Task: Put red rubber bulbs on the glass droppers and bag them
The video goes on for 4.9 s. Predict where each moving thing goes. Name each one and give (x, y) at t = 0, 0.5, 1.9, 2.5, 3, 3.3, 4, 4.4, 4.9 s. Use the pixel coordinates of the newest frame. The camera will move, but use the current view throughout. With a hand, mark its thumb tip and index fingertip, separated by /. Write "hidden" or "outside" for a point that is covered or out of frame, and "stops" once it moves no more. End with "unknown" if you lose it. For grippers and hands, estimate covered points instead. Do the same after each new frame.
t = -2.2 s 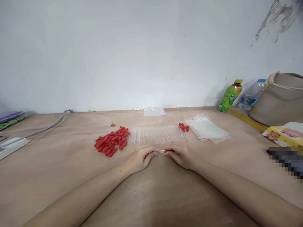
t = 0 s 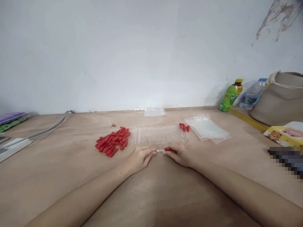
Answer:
glass dropper with red bulb: (163, 151) (190, 121) (190, 126) hidden hidden hidden hidden hidden hidden
clear glass dropper tube: hidden hidden hidden hidden hidden hidden hidden (183, 125) (169, 138)
left hand: (155, 153)/(159, 154) (157, 153)/(160, 144) (157, 153)/(161, 148) (157, 153)/(161, 148) (157, 153)/(161, 148) (157, 152)/(161, 148) (158, 153)/(161, 148) (140, 137)/(141, 138) (130, 133)/(131, 133)
right hand: (165, 152)/(163, 152) (191, 116)/(189, 112) (191, 128)/(195, 134) (184, 130)/(190, 134) (183, 130)/(188, 136) (188, 130)/(192, 134) (183, 134)/(187, 138) (182, 127)/(185, 132) (173, 141)/(174, 143)

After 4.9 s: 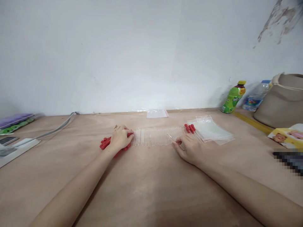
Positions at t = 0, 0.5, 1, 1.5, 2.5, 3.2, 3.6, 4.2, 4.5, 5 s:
red rubber bulb: hidden hidden (155, 148) (154, 145) (155, 150) (156, 152) (157, 150) (193, 127) (193, 128) hidden
clear glass dropper tube: (172, 139) (172, 140) (166, 146) (164, 146) (165, 149) (165, 152) (165, 150) (197, 133) hidden hidden
right hand: (176, 142)/(177, 145) (176, 143)/(176, 144) (173, 148)/(169, 148) (170, 149)/(166, 148) (171, 151)/(167, 150) (169, 151)/(168, 156) (169, 150)/(168, 152) (193, 131)/(196, 137) (192, 133)/(196, 140) (187, 136)/(189, 137)

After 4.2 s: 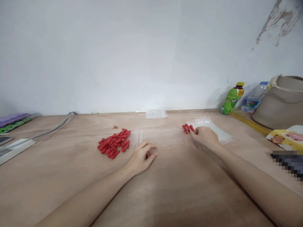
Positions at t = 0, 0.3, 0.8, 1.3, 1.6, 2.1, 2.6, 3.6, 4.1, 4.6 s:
red rubber bulb: hidden hidden hidden hidden hidden hidden hidden (144, 135) (153, 146) (153, 146)
left hand: (156, 154)/(159, 149) (156, 154)/(159, 152) (156, 154)/(158, 153) (156, 155)/(158, 153) (156, 155)/(158, 154) (155, 154)/(157, 154) (126, 132)/(127, 133) (141, 133)/(144, 132) (155, 149)/(153, 144) (155, 150)/(157, 147)
right hand: (191, 132)/(194, 138) (190, 134)/(194, 141) (186, 137)/(188, 138) (186, 137)/(188, 141) (185, 134)/(187, 138) (188, 129)/(190, 133) (174, 145)/(169, 145) (171, 147)/(166, 146) (170, 148)/(165, 147) (168, 149)/(161, 147)

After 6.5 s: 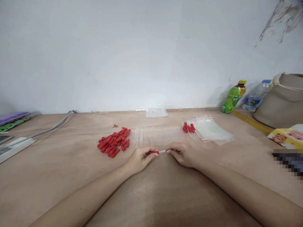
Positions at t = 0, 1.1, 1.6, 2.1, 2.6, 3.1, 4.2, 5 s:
red rubber bulb: (154, 153) (153, 152) (152, 151) (191, 121) (192, 126) hidden hidden hidden
clear glass dropper tube: (163, 151) (162, 151) (161, 151) (195, 127) hidden hidden hidden hidden
clear glass dropper tube: hidden hidden hidden hidden hidden hidden (179, 140) (163, 150)
left hand: (157, 154)/(159, 154) (155, 154)/(158, 153) (155, 153)/(157, 149) (153, 153)/(156, 141) (154, 153)/(156, 144) (154, 153)/(157, 146) (134, 145)/(131, 140) (129, 146)/(129, 139)
right hand: (170, 152)/(165, 153) (167, 151)/(168, 156) (166, 151)/(168, 155) (193, 128)/(197, 133) (187, 132)/(193, 136) (190, 133)/(195, 137) (179, 138)/(180, 141) (172, 152)/(172, 154)

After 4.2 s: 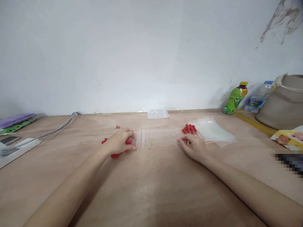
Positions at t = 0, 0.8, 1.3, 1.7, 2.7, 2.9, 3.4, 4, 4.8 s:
red rubber bulb: hidden hidden (143, 141) (155, 150) (156, 148) (156, 151) (157, 154) (156, 152) (156, 155)
clear glass dropper tube: (180, 141) (165, 151) (166, 151) (164, 151) (165, 149) (165, 151) (166, 152) (165, 152) (164, 154)
left hand: (136, 145)/(134, 141) (132, 147)/(131, 140) (144, 147)/(146, 140) (155, 153)/(160, 150) (159, 151)/(161, 151) (159, 152)/(162, 152) (160, 154)/(162, 156) (160, 155)/(162, 153) (160, 156)/(162, 156)
right hand: (181, 139)/(181, 142) (174, 152)/(174, 155) (175, 153)/(174, 154) (168, 154)/(169, 151) (171, 151)/(169, 154) (171, 152)/(168, 156) (171, 152)/(169, 154) (171, 153)/(168, 155) (167, 155)/(168, 159)

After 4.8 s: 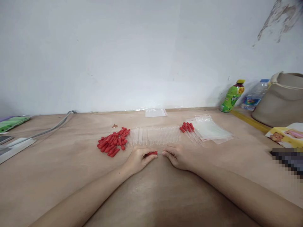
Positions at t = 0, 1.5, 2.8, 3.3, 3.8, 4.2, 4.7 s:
red rubber bulb: (153, 153) (187, 124) hidden hidden hidden hidden hidden
red rubber bulb: hidden hidden hidden (123, 133) (153, 154) (152, 149) (153, 151)
clear glass dropper tube: hidden hidden (167, 140) (169, 140) (169, 146) (162, 149) (162, 151)
left hand: (157, 155)/(159, 154) (154, 154)/(157, 148) (128, 143)/(129, 142) (126, 135)/(123, 137) (155, 158)/(160, 154) (154, 150)/(156, 151) (156, 153)/(158, 154)
right hand: (164, 153)/(165, 158) (188, 130)/(192, 134) (178, 145)/(170, 140) (176, 143)/(171, 141) (174, 148)/(170, 147) (170, 151)/(164, 150) (168, 153)/(164, 154)

